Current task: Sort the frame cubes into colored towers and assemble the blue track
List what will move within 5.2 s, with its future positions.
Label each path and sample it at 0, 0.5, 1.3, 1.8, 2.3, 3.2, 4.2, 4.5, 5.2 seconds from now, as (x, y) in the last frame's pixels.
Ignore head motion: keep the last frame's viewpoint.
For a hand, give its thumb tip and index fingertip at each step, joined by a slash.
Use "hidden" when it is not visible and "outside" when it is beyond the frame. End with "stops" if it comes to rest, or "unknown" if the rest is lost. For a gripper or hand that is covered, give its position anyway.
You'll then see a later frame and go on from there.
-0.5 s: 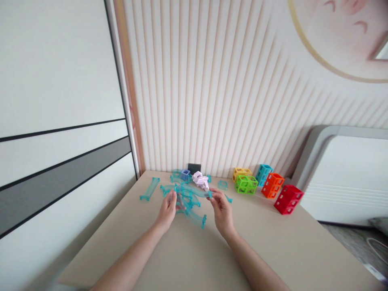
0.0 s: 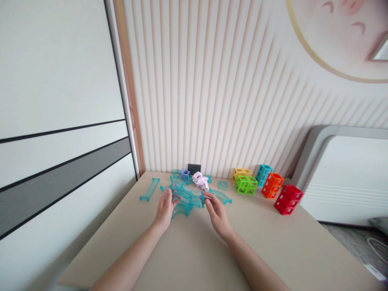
wavy translucent blue track: (188, 193) (194, 189) (195, 193) (194, 194) (191, 193) (194, 194) (196, 195) (199, 196) (200, 200)
wavy translucent blue track: (189, 200) (194, 196) (195, 199) (194, 200) (191, 198) (194, 197) (196, 200) (198, 200) (200, 205)
left hand: (171, 190)/(174, 190) (175, 192)/(179, 190) (179, 197)/(180, 196) (177, 195)/(179, 195) (174, 189)/(176, 189) (180, 196)/(178, 189) (185, 204)/(183, 190) (185, 203)/(186, 191) (187, 207)/(189, 194)
right hand: (207, 200)/(202, 195) (210, 194)/(205, 191) (214, 192)/(206, 196) (213, 194)/(208, 199) (208, 198)/(203, 198) (209, 201)/(205, 191) (212, 199)/(209, 189) (222, 193)/(219, 183) (236, 188)/(237, 179)

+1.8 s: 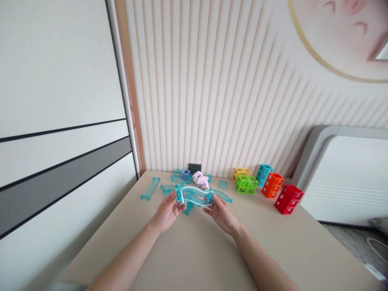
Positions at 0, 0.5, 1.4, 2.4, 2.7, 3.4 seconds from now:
wavy translucent blue track: (195, 193) (192, 192) (194, 193) (196, 195) (199, 195) (201, 200)
wavy translucent blue track: (195, 199) (192, 197) (194, 196) (196, 199) (199, 199) (201, 204)
left hand: (178, 194)/(180, 194) (175, 189)/(177, 188) (181, 195)/(179, 188) (186, 203)/(184, 189) (185, 202)/(186, 190) (188, 206)/(190, 193)
right hand: (213, 194)/(208, 198) (209, 198)/(204, 198) (210, 201)/(205, 191) (213, 198)/(210, 188) (222, 192)/(219, 183) (237, 187)/(238, 178)

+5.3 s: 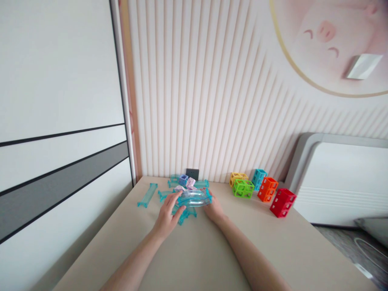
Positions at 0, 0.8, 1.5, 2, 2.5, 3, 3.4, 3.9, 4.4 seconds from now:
wavy translucent blue track: (195, 197) (192, 194) (190, 199) (198, 202) (199, 202) (212, 182) (212, 181) (212, 179) (215, 180)
wavy translucent blue track: (195, 201) (192, 198) (190, 202) (198, 205) (199, 206) (212, 184) (212, 183) (212, 180) (215, 181)
purple frame cube: (183, 180) (177, 180) (173, 179) stops
left hand: (182, 205)/(182, 192) (181, 204)/(181, 192) (181, 202)/(180, 191) (187, 210)/(184, 192) (186, 206)/(183, 191) (184, 207)/(187, 200) (185, 208)/(189, 209) stops
right hand: (204, 198)/(200, 190) (200, 180)/(198, 181) (194, 203)/(192, 195) (202, 203)/(199, 199) (202, 204)/(197, 200) (218, 185)/(215, 184) (217, 183)/(215, 183) (217, 181)/(214, 180) (207, 210)/(207, 201)

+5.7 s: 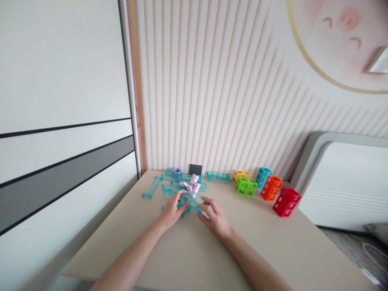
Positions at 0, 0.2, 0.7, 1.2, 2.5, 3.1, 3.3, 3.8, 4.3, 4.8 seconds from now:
curved translucent blue track: (193, 201) (191, 199) (181, 185) (185, 188) (175, 180) (173, 179) (173, 179) (189, 189) stops
curved translucent blue track: hidden hidden hidden hidden (183, 197) (184, 198) (188, 192) (195, 193) (192, 195) (191, 196)
left hand: (188, 203)/(187, 193) (187, 201)/(186, 193) (176, 190)/(172, 184) (179, 193)/(177, 187) (170, 187)/(165, 181) (169, 186)/(163, 181) (169, 186)/(164, 181) (183, 197)/(180, 188) (185, 199)/(181, 190) (185, 198)/(180, 192)
right hand: (199, 214)/(197, 205) (200, 214)/(197, 201) (198, 213)/(194, 198) (197, 214)/(191, 206) (182, 213)/(180, 204) (190, 201)/(188, 195) (198, 195)/(197, 188) (212, 192)/(209, 187) (204, 196)/(200, 192) (202, 198)/(200, 192)

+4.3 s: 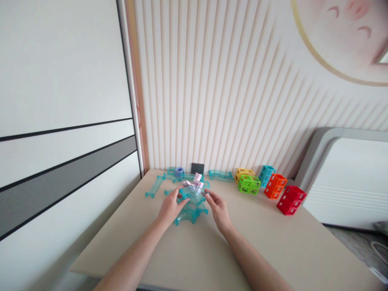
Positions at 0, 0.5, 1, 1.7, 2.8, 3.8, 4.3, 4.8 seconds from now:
left hand: (187, 197)/(184, 189) (187, 197)/(182, 190) (189, 197)/(184, 191) (189, 196)/(184, 184) (190, 197)/(185, 198) (185, 190)/(185, 193) stops
right hand: (206, 195)/(203, 191) (204, 196)/(202, 191) (199, 200)/(204, 188) (202, 199)/(207, 187) (202, 198)/(207, 188) (206, 195)/(207, 189) stops

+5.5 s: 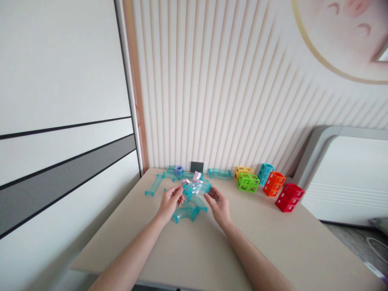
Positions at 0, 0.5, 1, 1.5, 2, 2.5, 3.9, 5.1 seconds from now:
curved translucent blue track: (197, 186) (197, 186) (197, 186) (197, 186) (206, 183) (227, 183) stops
curved translucent blue track: (198, 190) (198, 190) (198, 190) (197, 190) (207, 186) (227, 185) stops
right hand: (205, 194)/(206, 187) (205, 194)/(206, 188) (205, 194)/(206, 187) (205, 194)/(207, 187) (214, 189)/(217, 183) (231, 187)/(233, 187) (230, 191)/(234, 188) (230, 191)/(234, 189)

